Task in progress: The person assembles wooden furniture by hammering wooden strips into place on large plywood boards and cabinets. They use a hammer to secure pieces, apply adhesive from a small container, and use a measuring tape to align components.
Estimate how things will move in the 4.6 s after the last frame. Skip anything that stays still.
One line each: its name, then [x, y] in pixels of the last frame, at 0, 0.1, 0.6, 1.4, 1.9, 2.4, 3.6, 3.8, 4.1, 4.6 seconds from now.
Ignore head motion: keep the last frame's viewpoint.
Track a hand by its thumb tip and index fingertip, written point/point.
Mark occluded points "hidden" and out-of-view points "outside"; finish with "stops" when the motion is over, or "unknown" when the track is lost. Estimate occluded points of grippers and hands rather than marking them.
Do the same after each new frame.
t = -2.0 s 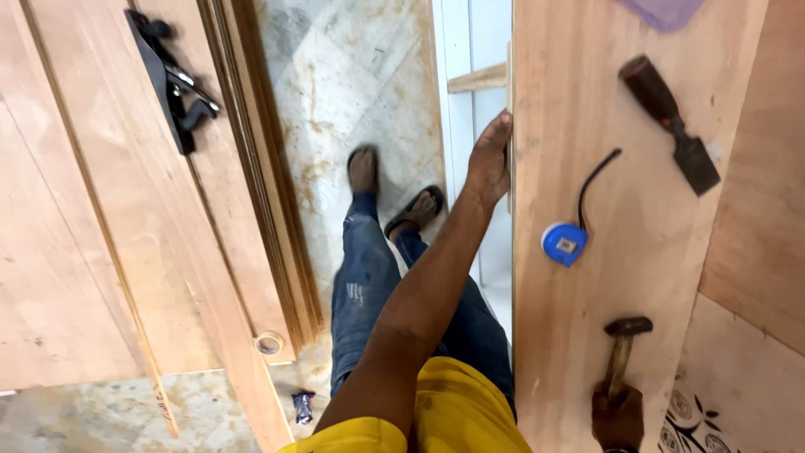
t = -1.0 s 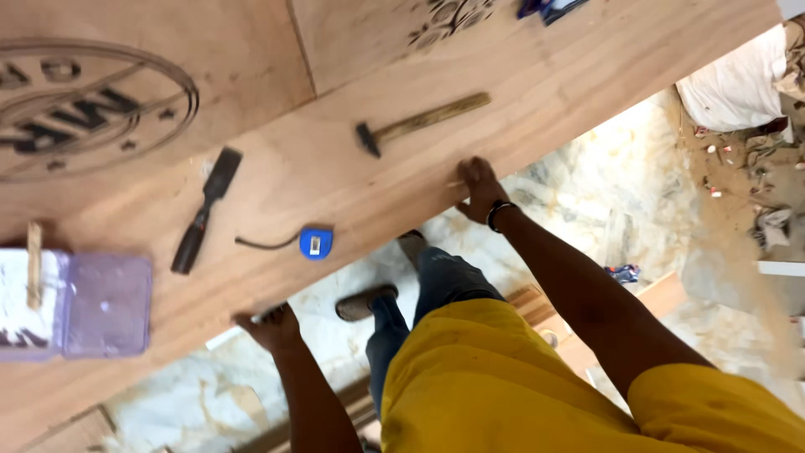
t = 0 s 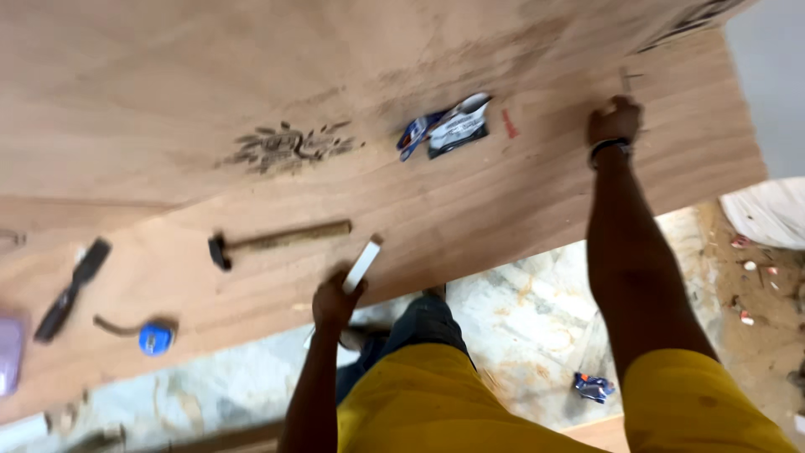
short wooden strip with one white face: [348, 284] [350, 282] [350, 295] [222, 382] [259, 297] [293, 277] [249, 273] [229, 268] [226, 269] [180, 301]
blue and orange plastic packet: [416, 133] [416, 133] [418, 129] [258, 256] [269, 249] [281, 254] [239, 234] [232, 237] [232, 230] [185, 264]
left hand: [368, 284]/[351, 276] [367, 282]/[352, 276] [366, 291]/[354, 280] [221, 378]/[210, 378] [265, 298]/[263, 293] [297, 268]/[292, 263] [229, 260]/[239, 258] [219, 269]/[208, 258] [228, 273]/[231, 260] [198, 333]/[194, 319]
right hand: [599, 108]/[613, 97] [592, 89]/[587, 89] [423, 150]/[417, 130] [252, 255]/[249, 244] [268, 256]/[261, 240] [283, 266]/[286, 269] [241, 258]/[236, 226] [241, 268]/[227, 233] [236, 253]/[238, 224] [202, 290]/[180, 273]

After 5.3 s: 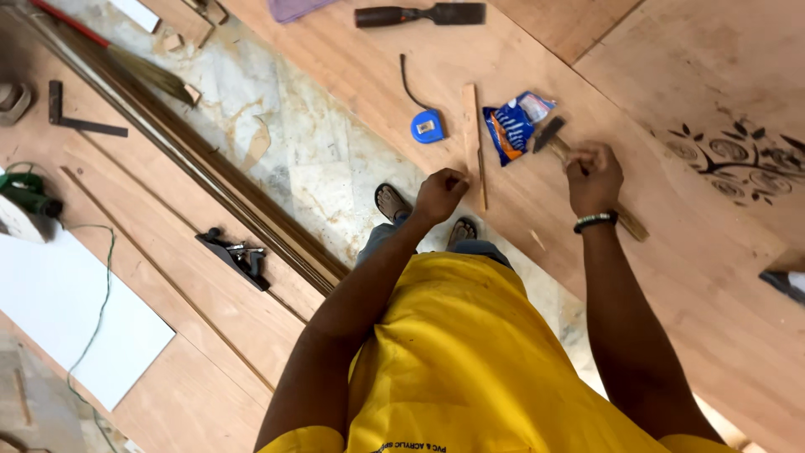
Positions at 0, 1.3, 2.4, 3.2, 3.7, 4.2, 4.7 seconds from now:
hammer with wooden handle: [579, 170] [579, 170] [619, 284] [708, 440] outside outside outside
blue and orange plastic packet: [516, 126] [670, 208] [709, 223] stops
left hand: [464, 184]/[459, 179] [390, 258]/[390, 259] [408, 275]/[409, 270] [550, 352]/[547, 338] [689, 429]/[732, 402] [764, 426]/outside outside
right hand: [570, 161]/[578, 148] [537, 210]/[552, 199] [604, 334]/[600, 336] [639, 419]/[634, 416] outside outside outside

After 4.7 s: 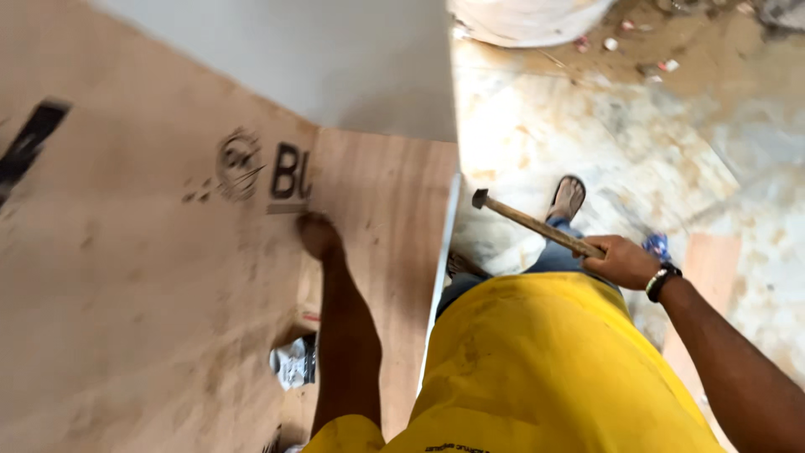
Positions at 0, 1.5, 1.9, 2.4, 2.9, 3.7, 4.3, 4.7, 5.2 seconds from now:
hammer with wooden handle: [535, 225] [641, 83] [610, 113] [542, 208] [451, 179] [436, 202] [459, 190] [458, 183] [444, 203]
left hand: [317, 206]/[312, 208] [443, 272]/[444, 248] [416, 306]/[402, 276] [612, 172]/[614, 168] [492, 158]/[470, 176] [455, 123]/[425, 133] [460, 115]/[426, 130] [457, 127]/[427, 138] [480, 114]/[451, 125]
right hand: [583, 262]/[579, 257] [656, 125]/[655, 124] [648, 124]/[657, 125] [591, 169]/[595, 162] [482, 152]/[449, 164] [473, 187]/[447, 196] [472, 186]/[447, 197] [477, 173]/[451, 183] [477, 180]/[448, 189]

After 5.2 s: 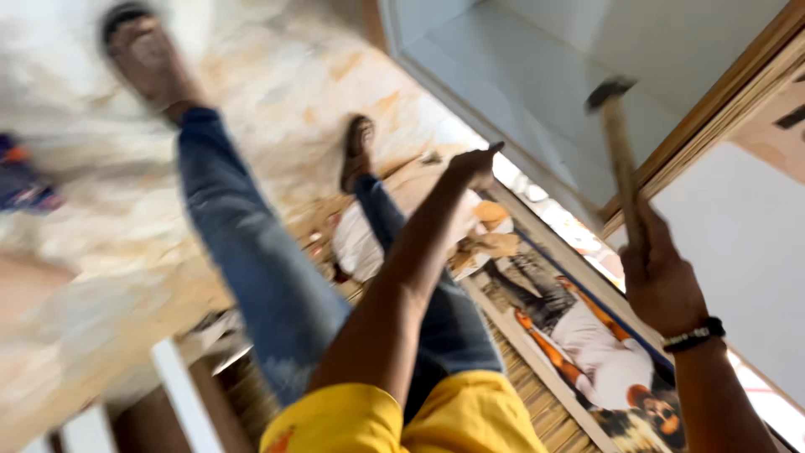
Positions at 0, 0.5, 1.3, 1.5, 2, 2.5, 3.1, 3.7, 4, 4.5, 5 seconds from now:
hammer with wooden handle: [621, 164] [433, 356] [431, 352] [419, 341] [629, 388] outside hidden hidden hidden hidden hidden
left hand: [477, 179]/[501, 147] outside [452, 377]/[434, 360] [468, 406]/[449, 387] [348, 382]/[353, 351] outside unknown
right hand: [625, 254]/[645, 208] [471, 403]/[468, 364] [413, 379]/[423, 351] [404, 370]/[412, 341] [565, 424]/[580, 388] [680, 447]/[642, 412] unknown

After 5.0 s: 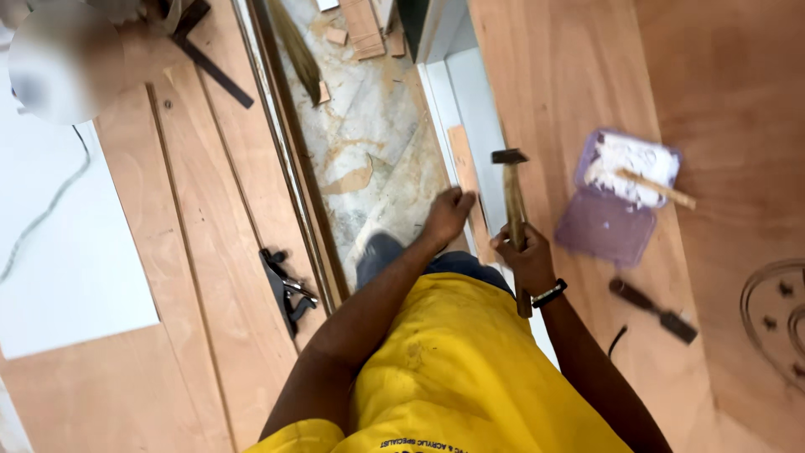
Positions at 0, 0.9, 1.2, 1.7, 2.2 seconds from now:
hammer with wooden handle: [516, 216] [556, 67] [554, 61] [556, 60] [553, 68]
short wooden strip with one white face: [472, 191] [492, 89] [504, 87] [507, 99] [499, 104]
left hand: [472, 193]/[464, 208] [480, 61]/[483, 66] [488, 62]/[495, 71] [491, 63]/[500, 73] [489, 71]/[499, 81]
right hand: [494, 242]/[501, 236] [537, 96]/[536, 94] [533, 86]/[534, 86] [534, 87]/[536, 87] [530, 95]/[534, 95]

